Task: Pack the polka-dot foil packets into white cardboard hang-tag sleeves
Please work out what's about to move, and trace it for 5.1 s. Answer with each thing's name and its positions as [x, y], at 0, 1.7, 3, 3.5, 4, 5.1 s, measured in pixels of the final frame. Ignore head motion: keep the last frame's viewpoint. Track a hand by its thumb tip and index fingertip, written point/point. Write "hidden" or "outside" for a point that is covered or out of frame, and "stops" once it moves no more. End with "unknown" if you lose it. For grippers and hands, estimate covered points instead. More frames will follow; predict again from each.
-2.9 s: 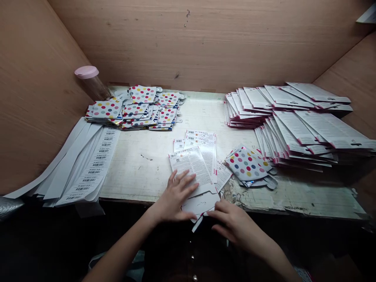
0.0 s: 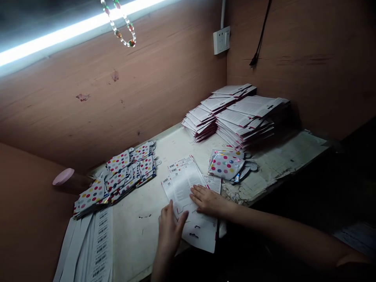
white cardboard hang-tag sleeve: [184, 192] [162, 224] [179, 213] [208, 223] [188, 203] [194, 204]
left hand: [187, 212]/[176, 202] [145, 244]/[166, 197] [163, 216]/[177, 192] [186, 217]/[204, 195] unknown
right hand: [198, 212]/[190, 196] [213, 205]/[211, 208] [217, 224]/[197, 213] unknown

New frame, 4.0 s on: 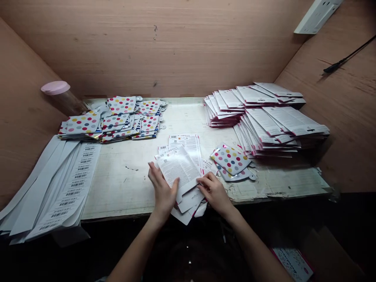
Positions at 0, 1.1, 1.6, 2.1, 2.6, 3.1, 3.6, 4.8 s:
white cardboard hang-tag sleeve: [179, 176] [184, 179] [182, 169] [182, 170] [180, 169] [180, 173] [178, 177] [178, 176]
right hand: [201, 183]/[197, 180] [209, 207]/[207, 211] [198, 194]/[193, 192] [193, 193]/[191, 183] [197, 187]/[195, 182] [190, 192]/[190, 192] [194, 197]/[193, 201] [180, 224]/[185, 198]

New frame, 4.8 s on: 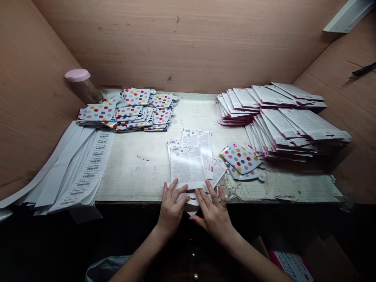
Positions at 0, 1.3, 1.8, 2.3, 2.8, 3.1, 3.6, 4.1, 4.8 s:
white cardboard hang-tag sleeve: [188, 168] [183, 165] [195, 134] [204, 114] stops
white cardboard hang-tag sleeve: hidden hidden [194, 154] [192, 138] [187, 139] [172, 155] [173, 182] [174, 171] [172, 168]
polka-dot foil packet: [240, 158] [240, 158] [240, 158] [240, 158] [240, 158] [240, 158] [240, 158] [238, 151] hidden
left hand: [185, 199]/[190, 201] [172, 180]/[167, 186] [171, 161]/[168, 156] [187, 152]/[180, 145] [174, 160]/[167, 156] [179, 180]/[173, 178] [169, 192]/[183, 162] [146, 167]/[178, 151] [160, 169]/[178, 152]
right hand: [188, 214]/[194, 190] [186, 188]/[183, 174] [216, 136]/[205, 123] [199, 149]/[198, 144] [198, 160]/[190, 161] [196, 169]/[193, 169] [210, 184]/[193, 191] [238, 161]/[233, 149] [209, 190]/[198, 178]

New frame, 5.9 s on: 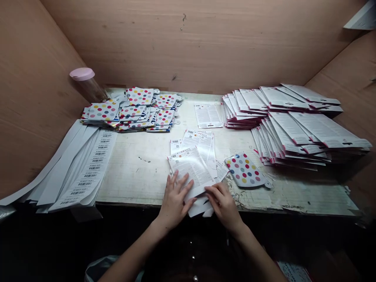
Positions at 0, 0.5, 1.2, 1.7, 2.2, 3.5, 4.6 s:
white cardboard hang-tag sleeve: [192, 175] [192, 180] [195, 181] [193, 171] [189, 172] [213, 112] [213, 112]
white cardboard hang-tag sleeve: hidden hidden hidden hidden hidden [185, 149] [177, 174]
left hand: [195, 197]/[194, 178] [201, 221]/[199, 185] [197, 220]/[198, 188] [185, 195]/[185, 189] [180, 185]/[180, 194] [182, 177]/[178, 171] [160, 180]/[187, 159]
right hand: [209, 191]/[203, 186] [209, 187]/[207, 188] [216, 221]/[214, 223] [204, 193]/[199, 192] [201, 192]/[194, 178] [205, 177]/[198, 171] [230, 178]/[239, 161]

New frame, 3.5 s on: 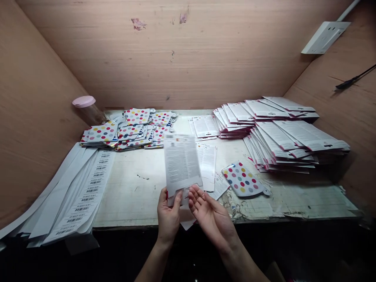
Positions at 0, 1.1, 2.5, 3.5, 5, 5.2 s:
white cardboard hang-tag sleeve: [182, 164] [173, 191] [192, 199] [193, 188] [192, 184] [191, 183]
left hand: [181, 193]/[177, 187] [159, 199]/[185, 174] [201, 213]/[207, 193] [185, 177]/[162, 161] [193, 223]/[200, 218] [189, 211]/[193, 213]
right hand: [204, 192]/[197, 185] [229, 190]/[235, 172] [192, 217]/[189, 202] [213, 199]/[216, 194] [211, 220]/[206, 215] [207, 209]/[208, 213]

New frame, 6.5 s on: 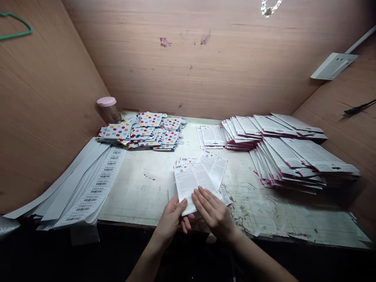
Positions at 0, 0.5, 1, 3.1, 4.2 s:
white cardboard hang-tag sleeve: [193, 186] [213, 134] stops
white cardboard hang-tag sleeve: hidden hidden hidden [173, 208] [178, 195]
bunch of polka-dot foil packets: [169, 139] [169, 139] [165, 140] [257, 196] [257, 196]
polka-dot foil packet: hidden hidden hidden [260, 188] [212, 221]
left hand: [186, 197]/[188, 193] [162, 199]/[159, 188] [192, 200]/[177, 177] unknown
right hand: [201, 204]/[192, 193] [190, 139]/[191, 134] [171, 131]/[172, 132] [230, 216]/[213, 220] [222, 232]/[206, 211]

